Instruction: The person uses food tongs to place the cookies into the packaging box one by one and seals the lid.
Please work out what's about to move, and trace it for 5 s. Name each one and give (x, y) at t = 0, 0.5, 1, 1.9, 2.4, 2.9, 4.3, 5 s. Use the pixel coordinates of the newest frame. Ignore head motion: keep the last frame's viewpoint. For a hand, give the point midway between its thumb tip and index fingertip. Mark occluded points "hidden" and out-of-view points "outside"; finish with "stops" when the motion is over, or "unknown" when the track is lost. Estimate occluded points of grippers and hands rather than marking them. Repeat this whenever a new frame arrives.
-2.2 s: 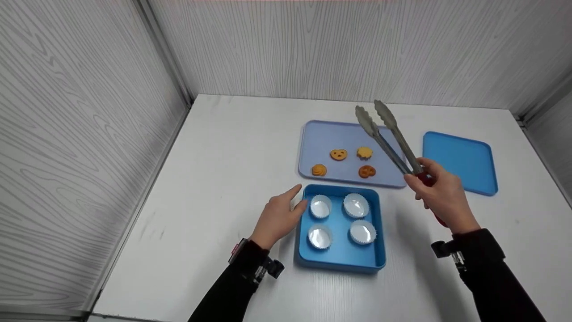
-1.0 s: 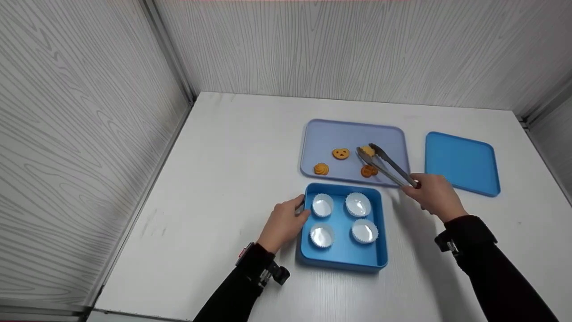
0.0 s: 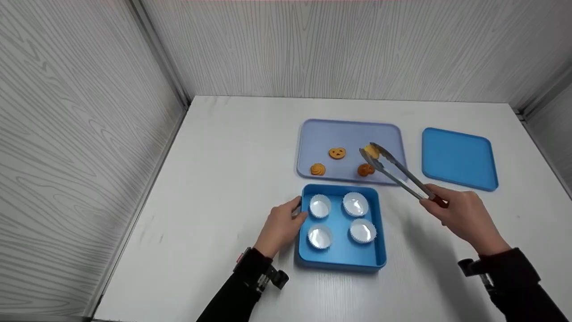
metal tongs with red handles: (413, 185) (423, 203) (424, 216) (417, 218) (415, 217) (415, 218) (427, 188) (423, 190)
yellow flower-shaped cookie: (371, 152) (367, 172) (362, 192) (358, 200) (357, 198) (352, 209) stops
right hand: (418, 194) (431, 209) (431, 219) (422, 223) (420, 221) (420, 220) (433, 201) (428, 200)

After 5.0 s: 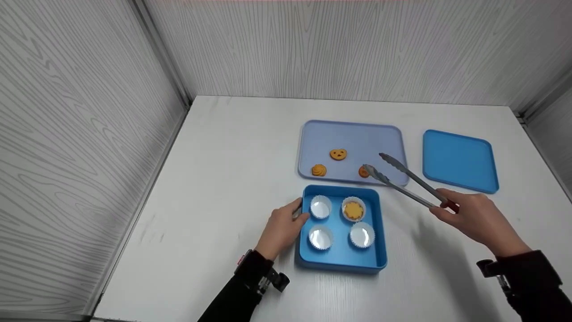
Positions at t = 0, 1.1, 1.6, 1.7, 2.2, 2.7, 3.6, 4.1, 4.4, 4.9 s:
brown pretzel-shaped cookie: (366, 172) (366, 172) (366, 172) (366, 172) (367, 170) (370, 168) (374, 165) (374, 166) (372, 166) (370, 160)

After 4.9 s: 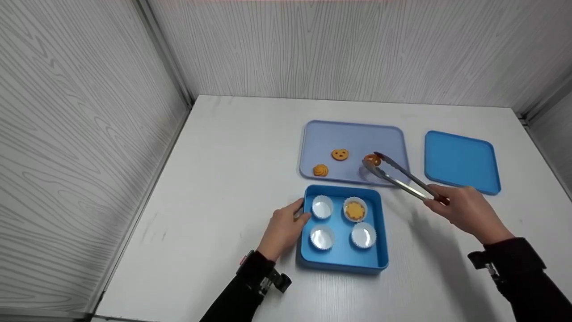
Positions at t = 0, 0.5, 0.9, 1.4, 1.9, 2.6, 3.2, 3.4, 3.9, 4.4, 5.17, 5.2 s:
metal tongs with red handles: (416, 187) (405, 192) (393, 203) (384, 212) (382, 217) (379, 219) (380, 220) (380, 221) (381, 219) (388, 212) (396, 192) (397, 192)
brown pretzel-shaped cookie: (372, 160) (355, 164) (336, 176) (325, 191) (324, 198) (322, 202) (321, 203) (320, 204) stops
right hand: (422, 198) (411, 200) (398, 207) (389, 215) (386, 219) (383, 221) (384, 221) (383, 222) (385, 221) (394, 215) (401, 197) (401, 196)

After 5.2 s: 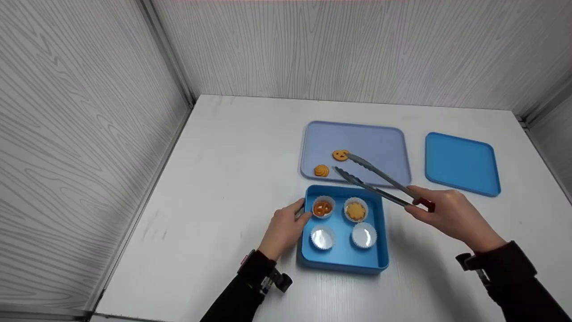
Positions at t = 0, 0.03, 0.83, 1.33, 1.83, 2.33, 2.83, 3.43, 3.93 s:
metal tongs with red handles: (397, 192) (398, 192) (398, 182) (395, 179) (387, 178) (385, 176) stops
right hand: (402, 197) (402, 197) (402, 190) (397, 187) (389, 185) (388, 185) (381, 182) stops

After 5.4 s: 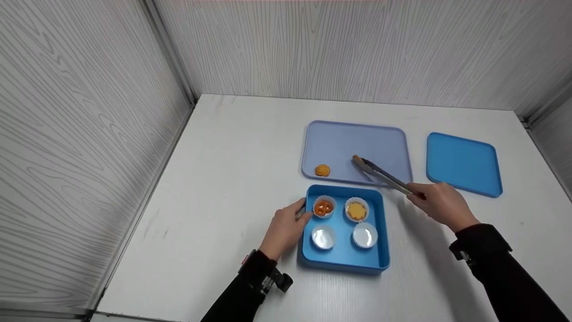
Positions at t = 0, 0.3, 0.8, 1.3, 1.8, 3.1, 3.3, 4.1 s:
metal tongs with red handles: (402, 186) (405, 188) (409, 186) (422, 191) (434, 212) (439, 232) (439, 233) (449, 237)
heart-shaped cookie with holes: (358, 161) (361, 162) (361, 159) (366, 160) (366, 187) (363, 226) (362, 229) (371, 233)
right hand: (403, 192) (406, 192) (409, 191) (428, 196) (440, 214) (438, 233) (435, 233) (444, 236)

